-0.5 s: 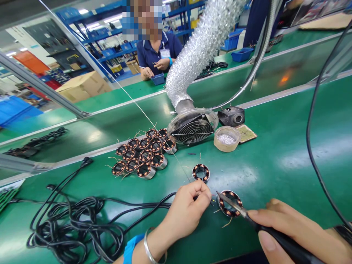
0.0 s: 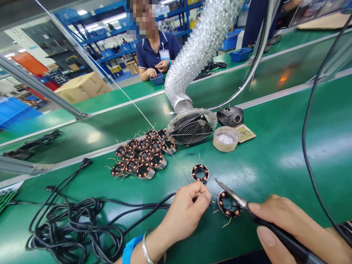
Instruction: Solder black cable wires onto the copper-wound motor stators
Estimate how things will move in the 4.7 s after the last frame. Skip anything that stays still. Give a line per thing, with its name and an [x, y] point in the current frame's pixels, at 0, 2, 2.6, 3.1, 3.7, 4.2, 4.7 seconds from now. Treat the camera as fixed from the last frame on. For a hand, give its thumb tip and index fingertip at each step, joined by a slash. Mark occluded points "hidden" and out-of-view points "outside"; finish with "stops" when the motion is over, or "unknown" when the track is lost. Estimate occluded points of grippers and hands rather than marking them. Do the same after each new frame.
black-handled soldering iron: [267, 224] hidden hidden hidden [273, 221] [235, 210] [238, 213]
long thin silver solder wire: [132, 102] [129, 102] [129, 101] [130, 100] [130, 101] [121, 100] [113, 103]

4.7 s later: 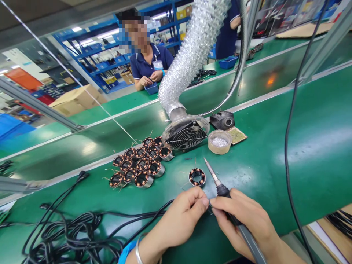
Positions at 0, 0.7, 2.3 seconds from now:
black-handled soldering iron: [233, 213] [234, 213] [263, 238]
right hand: [221, 208]/[211, 204] [221, 206]/[215, 206] [254, 232]/[240, 224]

